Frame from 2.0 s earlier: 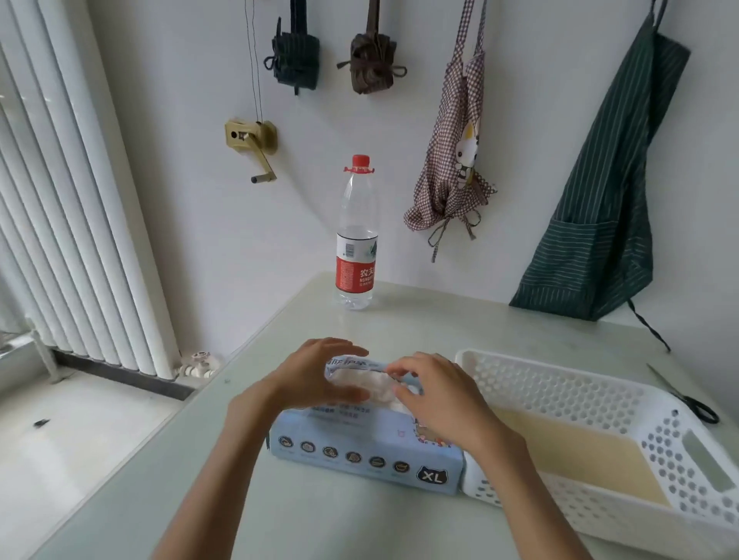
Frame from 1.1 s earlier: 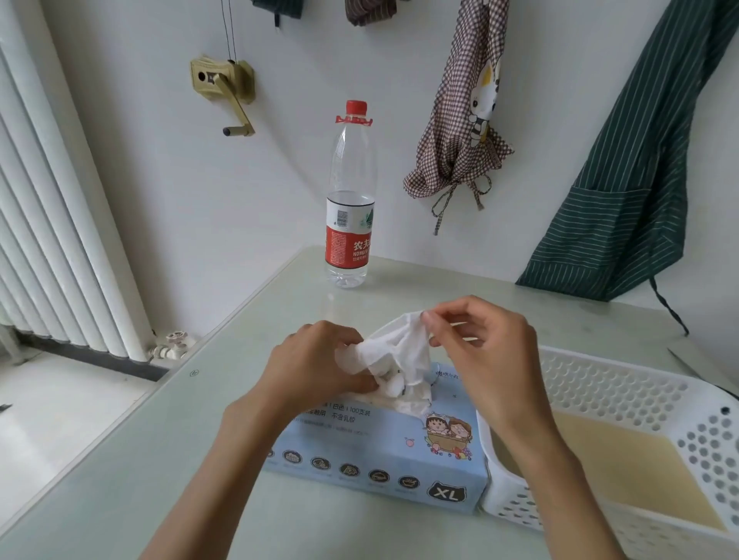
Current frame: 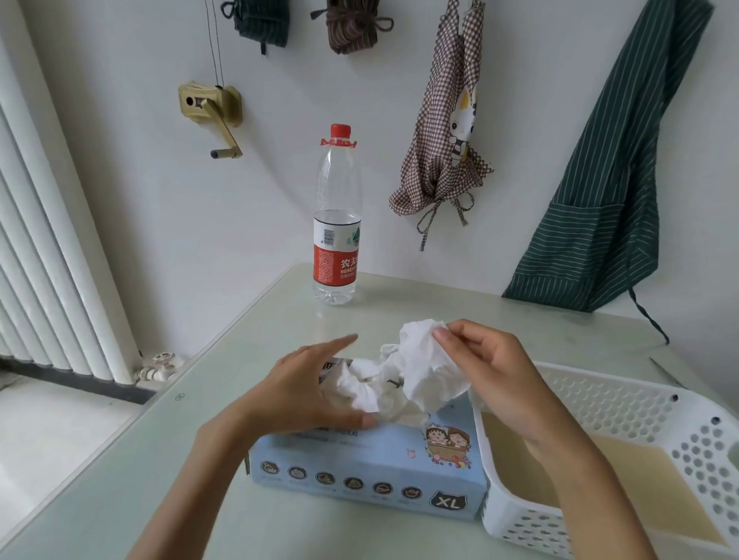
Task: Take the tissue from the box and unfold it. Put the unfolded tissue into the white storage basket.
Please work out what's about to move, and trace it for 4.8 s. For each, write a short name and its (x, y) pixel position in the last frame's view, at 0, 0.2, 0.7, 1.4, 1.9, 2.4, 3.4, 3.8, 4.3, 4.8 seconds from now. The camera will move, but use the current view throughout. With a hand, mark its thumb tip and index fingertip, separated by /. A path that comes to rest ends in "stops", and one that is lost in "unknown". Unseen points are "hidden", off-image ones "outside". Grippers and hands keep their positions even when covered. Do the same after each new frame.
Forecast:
white disposable glove: (410, 367) (430, 363) (538, 383) (631, 381) (656, 369) (578, 453) (558, 458) (554, 459) (579, 464) (579, 464)
white disposable glove: hidden hidden (373, 398) (373, 398) (373, 398) (373, 398) (373, 398) (373, 398) (373, 398) (370, 371)
left hand: (378, 428)/(367, 331) (405, 360)/(393, 274) (556, 352)/(553, 338) (596, 341)/(590, 348) (585, 323)/(592, 332) (558, 396)/(558, 385) (506, 413)/(498, 416) (519, 450)/(482, 422) (324, 376)/(346, 335) (341, 398)/(341, 371)
right hand: (434, 329)/(418, 348) (460, 316)/(430, 334) (590, 368)/(595, 334) (725, 339)/(702, 335) outside (675, 435)/(667, 441) (662, 505)/(616, 441) (652, 504)/(614, 442) (484, 381)/(471, 371) (384, 344)/(377, 348)

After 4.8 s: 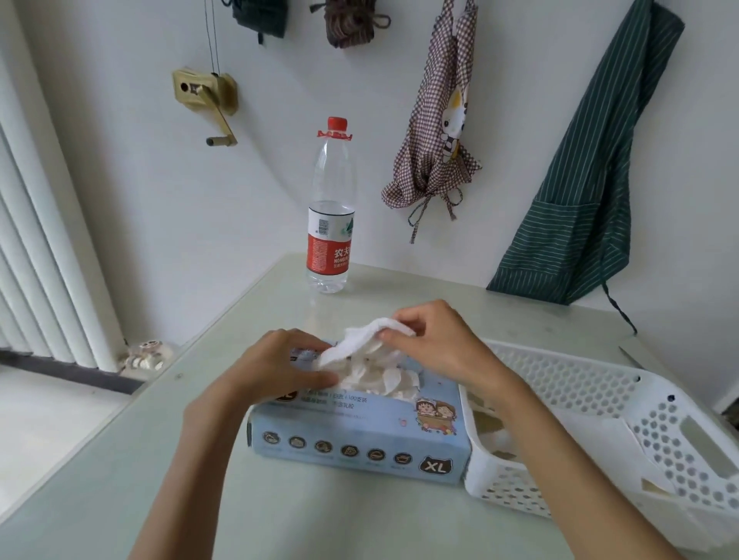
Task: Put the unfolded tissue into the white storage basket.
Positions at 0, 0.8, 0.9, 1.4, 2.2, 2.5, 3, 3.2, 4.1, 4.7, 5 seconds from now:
white disposable glove: (367, 350) (411, 368) (397, 359) (485, 359) (637, 345) (659, 351) (588, 432) (585, 440) (593, 446) (587, 445) (581, 443)
left hand: (338, 376)/(337, 352) (397, 318)/(402, 308) (384, 298)/(390, 299) (464, 314)/(453, 272) (539, 315)/(535, 333) (548, 327)/(550, 323) (511, 364)/(517, 359) (525, 364)/(535, 350) (521, 465)/(517, 398) (488, 446)/(504, 398) (394, 345)/(408, 323)
right hand: (380, 325)/(373, 329) (413, 346)/(410, 325) (418, 379)/(413, 352) (517, 307)/(498, 324) (685, 292)/(659, 297) (710, 305)/(682, 328) (613, 400)/(639, 423) (616, 404)/(613, 395) (615, 480)/(570, 415) (615, 485)/(580, 412) (528, 385)/(510, 357)

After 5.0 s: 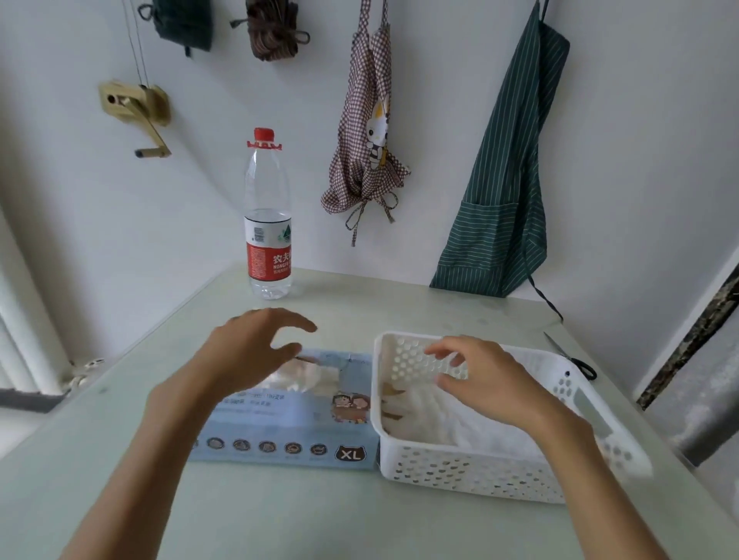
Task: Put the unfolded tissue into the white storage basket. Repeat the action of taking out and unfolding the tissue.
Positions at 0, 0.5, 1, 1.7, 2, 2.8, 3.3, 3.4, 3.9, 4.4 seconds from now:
white disposable glove: (300, 376) (253, 367) (281, 341) (315, 386) (311, 398) (375, 365) (403, 361) (404, 375) (432, 348) (482, 343)
left hand: (307, 344)/(323, 322) (266, 386)/(261, 350) (269, 376)/(264, 346) (298, 345)/(280, 323) (283, 351)/(279, 339) (316, 264)/(343, 330) (408, 337)/(405, 317) (418, 344)/(411, 311) (413, 333)/(416, 339) (456, 326)/(461, 327)
right hand: (430, 372)/(417, 347) (268, 357)/(275, 353) (328, 296)/(326, 296) (358, 331)/(348, 341) (316, 393)/(327, 369) (395, 345)/(402, 340) (422, 378)/(445, 304) (427, 360)/(449, 287) (496, 308)/(482, 302) (532, 265)/(523, 269)

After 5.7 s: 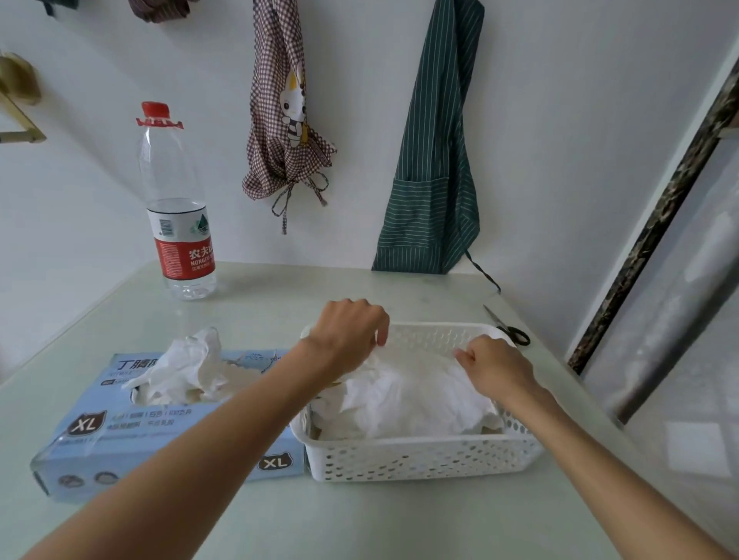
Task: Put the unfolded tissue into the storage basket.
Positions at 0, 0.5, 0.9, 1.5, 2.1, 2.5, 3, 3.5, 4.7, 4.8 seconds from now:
white disposable glove: (413, 393) (419, 400) (420, 399) (405, 399) (442, 403) stops
white disposable glove: (188, 369) (188, 369) (188, 369) (188, 369) (160, 371) (162, 365) (199, 357) (199, 362) (364, 320) (391, 321)
left hand: (377, 328)/(388, 332) (356, 424)/(366, 410) (388, 425)/(392, 367) (362, 432)/(378, 368) (165, 381)/(187, 361) (168, 373)/(186, 361) (204, 353)/(206, 350) (227, 375)/(204, 331) (302, 263)/(327, 275) (336, 264)/(351, 273)
right hand: (457, 343)/(480, 365) (499, 381)/(478, 367) (457, 402)/(444, 377) (434, 428)/(435, 380) (176, 343)/(210, 318) (230, 310)/(219, 313) (179, 402)/(221, 315) (232, 338)/(220, 313) (433, 209)/(429, 221) (465, 212)/(459, 225)

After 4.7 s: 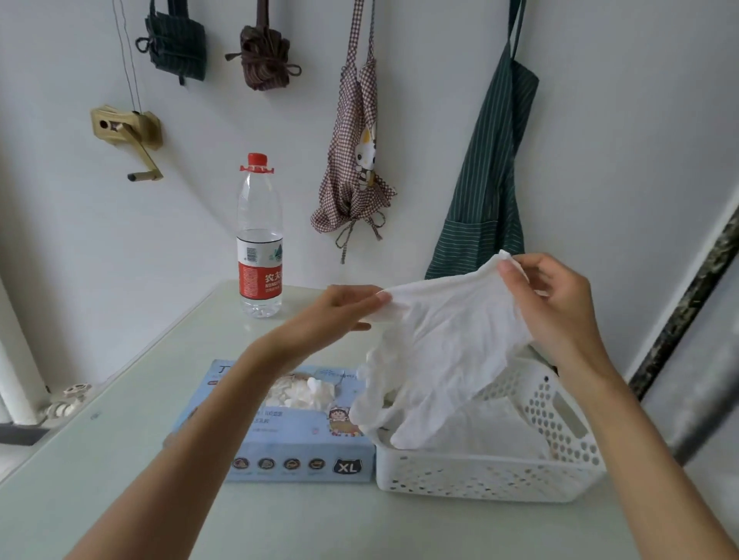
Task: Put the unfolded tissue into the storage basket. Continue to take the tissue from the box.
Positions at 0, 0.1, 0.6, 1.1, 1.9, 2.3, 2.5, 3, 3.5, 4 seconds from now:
white disposable glove: (445, 346) (462, 349) (462, 363) (459, 425) (471, 425) (452, 427) stops
white disposable glove: (300, 393) (300, 393) (300, 393) (300, 393) (300, 393) (300, 393) (300, 393) (300, 393) (290, 369) (299, 332)
left hand: (389, 296)/(406, 306) (414, 298)/(424, 306) (413, 300)/(422, 295) (439, 380)/(428, 367) (450, 437)/(450, 396) (397, 449)/(424, 402) (417, 456)/(425, 398) (306, 411)/(297, 353) (292, 425)/(287, 366) (277, 323)/(292, 320)
right hand: (502, 258)/(497, 267) (528, 262)/(521, 272) (531, 300)/(527, 310) (508, 393)/(516, 388) (501, 410)/(485, 393) (509, 468)/(483, 413) (508, 462)/(487, 415) (350, 370)/(349, 373) (306, 334)/(306, 334) (337, 312)/(321, 312)

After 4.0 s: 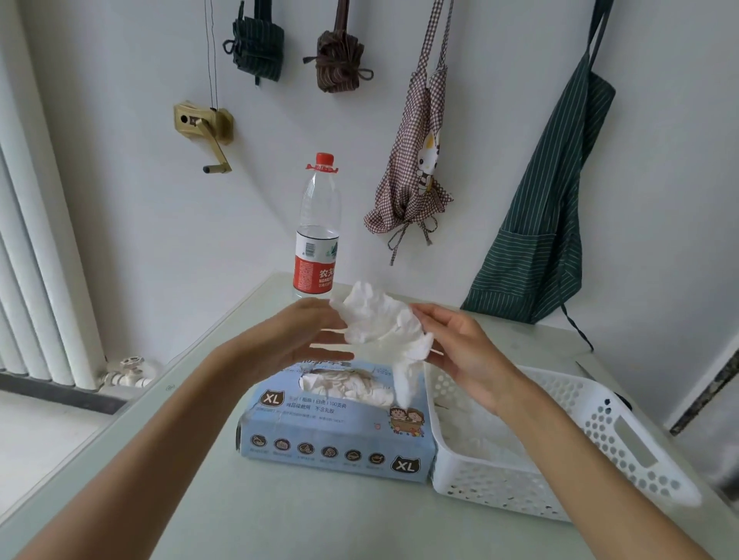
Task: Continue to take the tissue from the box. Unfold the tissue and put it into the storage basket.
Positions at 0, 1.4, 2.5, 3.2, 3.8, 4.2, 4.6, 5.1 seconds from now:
white disposable glove: (385, 329) (467, 336) (563, 351) (516, 430) (520, 427) (525, 439) (532, 440) (513, 444)
left hand: (351, 319)/(363, 317) (451, 298)/(452, 313) (510, 297)/(517, 311) (494, 377)/(488, 370) (483, 404)/(496, 383) (470, 470)/(497, 410) (500, 435)/(498, 396) (455, 466)/(482, 413)
right hand: (410, 313)/(395, 312) (488, 290)/(461, 289) (628, 306)/(615, 305) (561, 413)/(573, 405) (550, 415)/(554, 393) (597, 441)/(563, 422) (588, 412)/(563, 396) (564, 486)/(527, 424)

